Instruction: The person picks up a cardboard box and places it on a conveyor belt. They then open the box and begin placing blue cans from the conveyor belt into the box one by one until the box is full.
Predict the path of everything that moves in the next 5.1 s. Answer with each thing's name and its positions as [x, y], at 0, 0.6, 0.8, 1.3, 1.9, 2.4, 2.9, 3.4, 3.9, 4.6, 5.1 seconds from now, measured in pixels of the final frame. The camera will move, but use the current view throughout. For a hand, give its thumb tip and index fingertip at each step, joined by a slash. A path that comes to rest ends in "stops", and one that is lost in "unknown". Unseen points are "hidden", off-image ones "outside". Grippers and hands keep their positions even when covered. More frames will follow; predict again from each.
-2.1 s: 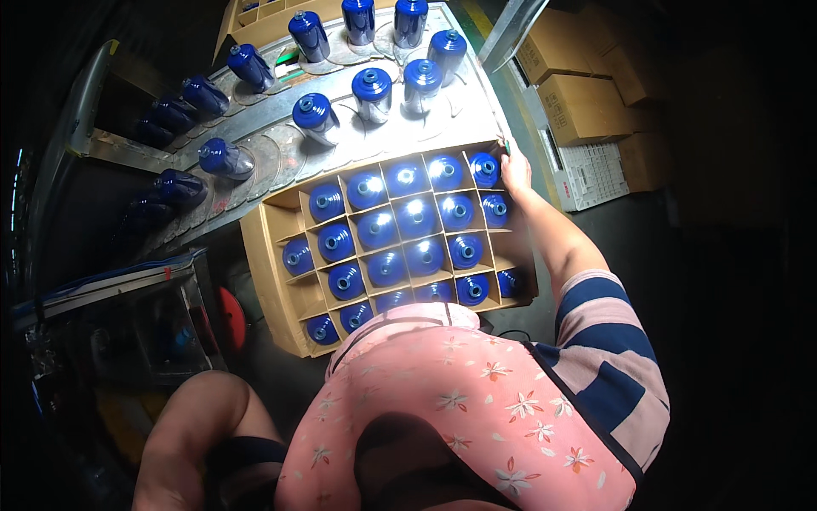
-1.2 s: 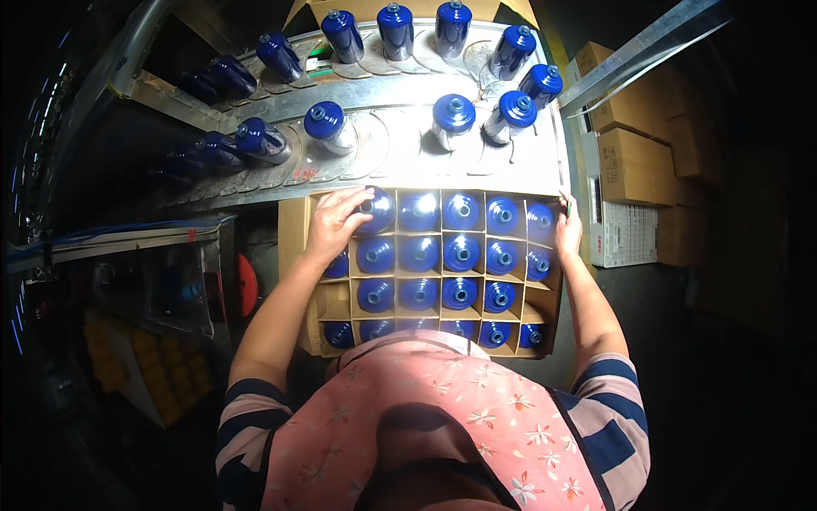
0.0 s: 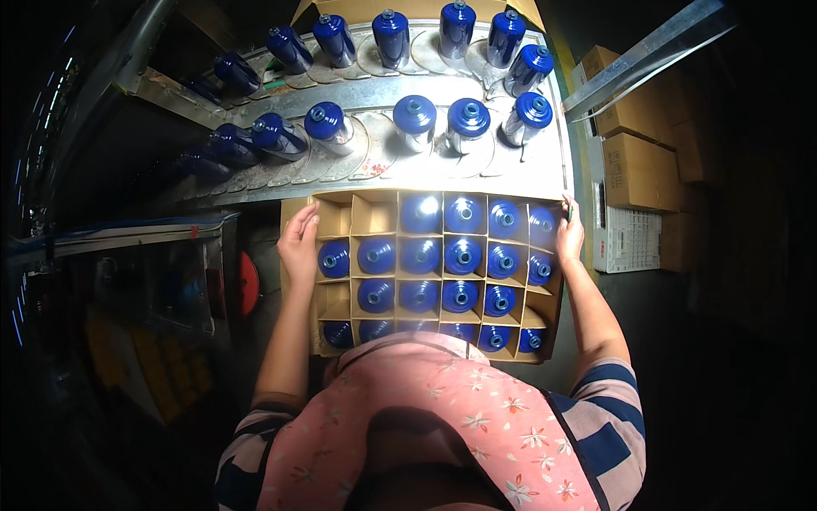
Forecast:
blue bottle: [334, 259] [334, 259] [334, 259] [334, 259] [334, 259] [334, 259] [353, 291] [353, 285] [322, 285] [406, 124] [440, 117]
blue bottle: [415, 121] [452, 122] [457, 115] [540, 198] stops
blue bottle: hidden [224, 166] [224, 166] [224, 166] [235, 153] [242, 458] stops
blue bottle: hidden hidden hidden hidden [293, 146] [293, 146] [293, 146] [293, 146] [293, 146] [293, 146] [394, 114]
left hand: [319, 215]/[317, 200] [456, 120]/[453, 103] [467, 116]/[464, 97] [276, 177]/[264, 161] [265, 137]/[256, 128] [331, 260]/[330, 249] [352, 296]/[348, 280] [349, 291]/[340, 274] [314, 293]/[310, 274] [404, 122]/[403, 102] [399, 109]/[393, 87]
right hand: [563, 220]/[566, 196] [559, 222]/[562, 197] [563, 220]/[565, 194] [570, 227]/[569, 199] [564, 223]/[563, 194] [583, 231]/[583, 204] [586, 239]/[589, 215] [585, 237]/[587, 213] [567, 222]/[571, 201] [560, 221]/[563, 197] [561, 217]/[562, 193]

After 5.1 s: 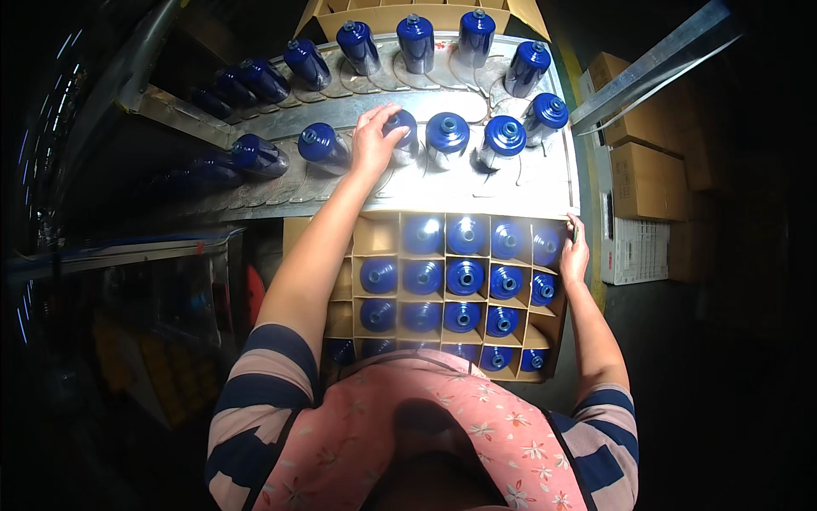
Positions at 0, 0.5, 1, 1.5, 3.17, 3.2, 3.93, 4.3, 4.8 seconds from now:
blue bottle: [447, 138] [447, 138] [517, 134] [447, 45] stops
blue bottle: [400, 134] [418, 141] [483, 152] stops
blue bottle: hidden hidden [277, 160] [277, 160] [467, 137] [471, 138] [539, 183] stops
left hand: [405, 129]/[399, 106] [422, 132]/[419, 106] [523, 135]/[522, 118] [396, 193]/[394, 172] [466, 133]/[468, 108] [477, 135]/[480, 111] [433, 238]/[437, 225] [352, 332]/[355, 324] [364, 322]/[360, 303]

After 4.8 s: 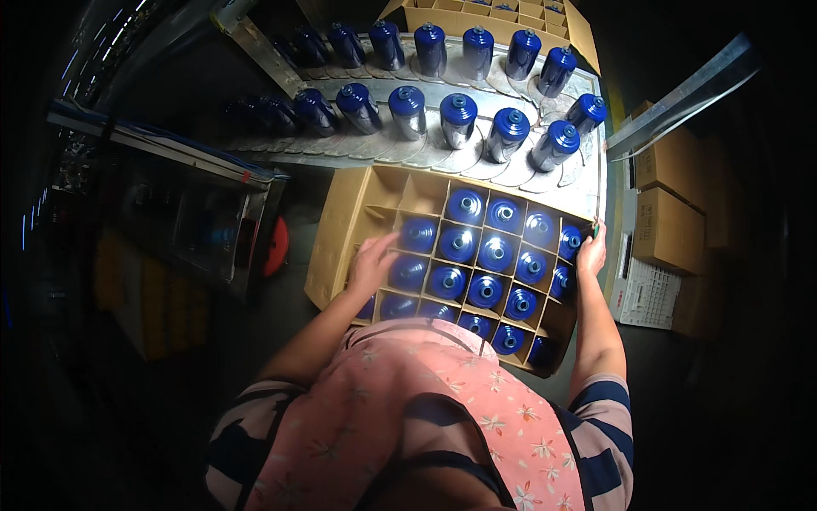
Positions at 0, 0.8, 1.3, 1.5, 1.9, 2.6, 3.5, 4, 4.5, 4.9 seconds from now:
cardboard box with dividers: [457, 266] [459, 261] [462, 263] [450, 260] [450, 261] [454, 264] [436, 268] [438, 257] [449, 254] [447, 257]
blue bottle: [419, 234] [414, 225] [376, 196] [367, 182] [372, 203] [382, 221] [261, 131] [308, 105] [330, 103] [331, 104]
left hand: [393, 258]/[395, 239] [416, 230]/[415, 213] [331, 187]/[345, 173] [348, 198]/[362, 183] [362, 198]/[383, 186] [399, 216]/[398, 202] [237, 121]/[233, 119] [295, 90]/[288, 87] [321, 87]/[317, 81] [314, 88]/[311, 86]
right hand: [588, 241]/[598, 221] [584, 227]/[591, 213] [588, 230]/[596, 213] [590, 229]/[599, 212] [590, 230]/[599, 214] [591, 235]/[600, 217] [585, 242]/[593, 220] [578, 235]/[584, 210] [586, 225]/[591, 204] [584, 230]/[591, 210]

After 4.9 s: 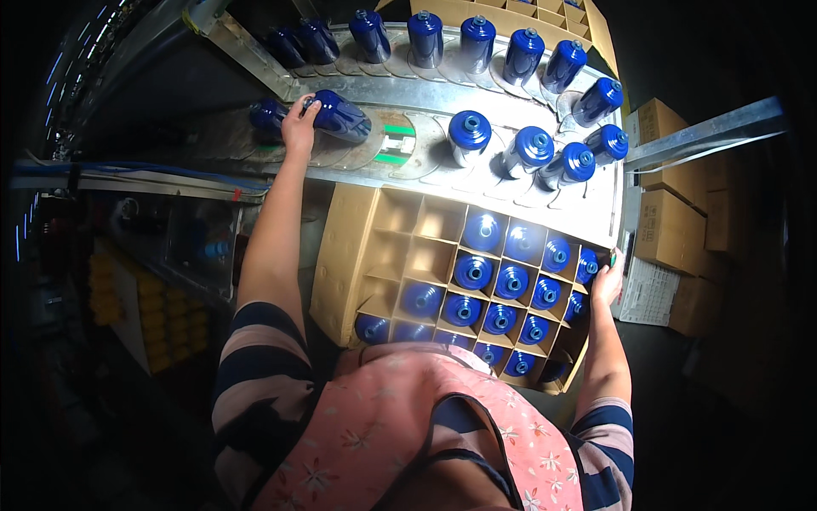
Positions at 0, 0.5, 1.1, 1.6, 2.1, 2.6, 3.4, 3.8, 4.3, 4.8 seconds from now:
cardboard box with dividers: [470, 289] [468, 288] [468, 286] [475, 289] [471, 293] [465, 297] [472, 291] [474, 293] [460, 302] [463, 297]
blue bottle: [338, 118] [336, 119] [417, 115] [468, 135] [607, 81] stops
blue bottle: [483, 230] [483, 230] [483, 230] [483, 230] [487, 236] [478, 236] [421, 120] [466, 140] stops
blue bottle: [420, 299] [420, 299] [420, 299] [420, 299] [420, 299] [420, 299] [420, 299] [420, 299] [405, 301] [392, 242]
left hand: [319, 104]/[315, 99] [320, 108]/[316, 102] [401, 110]/[396, 99] [438, 128]/[435, 109] [489, 248]/[497, 228] [450, 235]/[457, 214] [400, 112]/[396, 94] [442, 291]/[448, 282] [401, 322]/[410, 309] [373, 251]/[380, 224]

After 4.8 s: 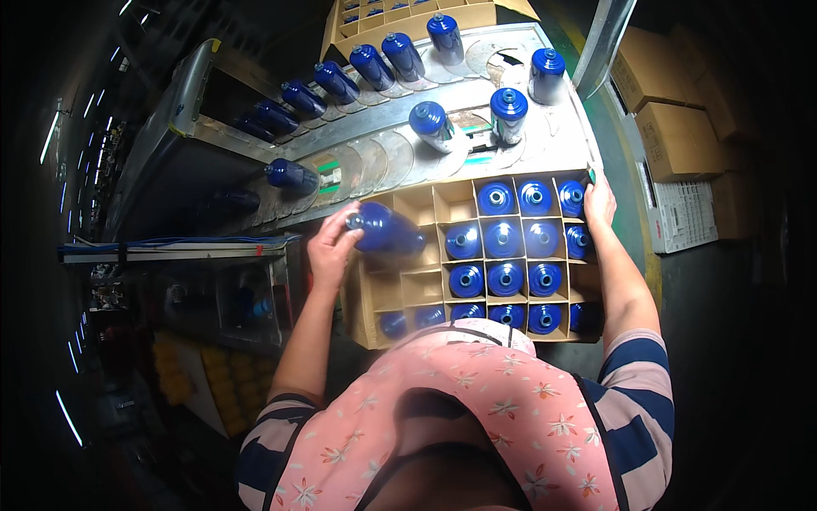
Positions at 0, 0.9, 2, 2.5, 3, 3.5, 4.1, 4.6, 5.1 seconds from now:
cardboard box with dividers: [470, 261] [485, 252] [482, 262] [482, 254] [494, 252] [492, 256] [492, 250] [496, 249] [500, 261]
blue bottle: [386, 231] [523, 113] stops
blue bottle: [393, 324] [393, 324] [313, 210] [375, 134] [427, 116] stops
blue bottle: [495, 198] [495, 198] [495, 198] [495, 198] [495, 198] [506, 194] [547, 62] [537, 56] [524, 49]
left hand: [359, 233]/[357, 212] [391, 226]/[393, 221] [299, 216]/[286, 201] [353, 145]/[340, 134] [378, 258]/[369, 248] [382, 259]/[374, 252] [381, 256]/[375, 248] [388, 263]/[380, 256] [397, 254]/[385, 243]
right hand: [591, 185]/[596, 168] [595, 179]/[596, 162] [602, 184]/[605, 170] [599, 182]/[600, 164] [535, 190]/[533, 173] [510, 197]/[512, 180] [556, 44]/[562, 41] [552, 43]/[556, 39] [624, 196]/[621, 198]

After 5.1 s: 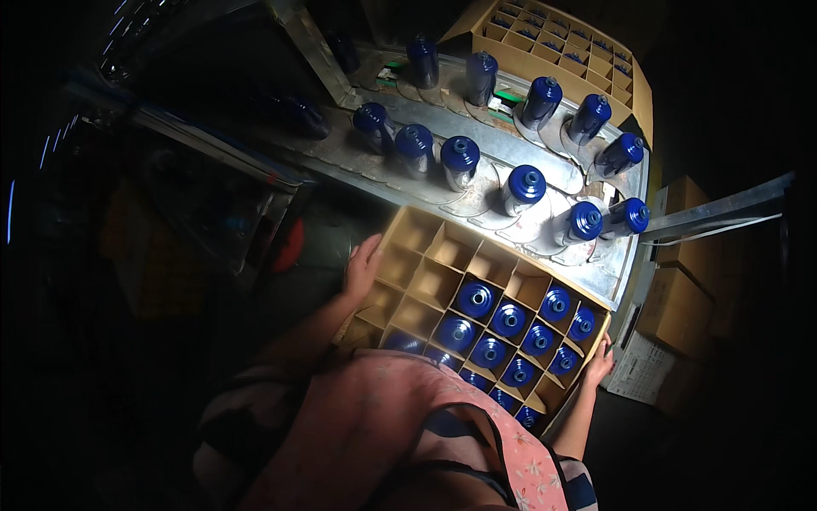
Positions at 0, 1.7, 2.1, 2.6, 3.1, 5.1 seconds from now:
cardboard box with dividers: [467, 322] [459, 301] [436, 290] [431, 310] [456, 315] [464, 306]
left hand: [380, 253]/[377, 236] [387, 294]/[378, 277] [379, 299]/[370, 281] [365, 294]/[366, 289] [362, 281]/[355, 264] [377, 226]/[379, 207]
right hand: [611, 339]/[607, 338] [517, 287]/[520, 277] [484, 270]/[485, 259] [546, 294]/[549, 279] [546, 322]/[552, 313] [552, 337]/[565, 337]

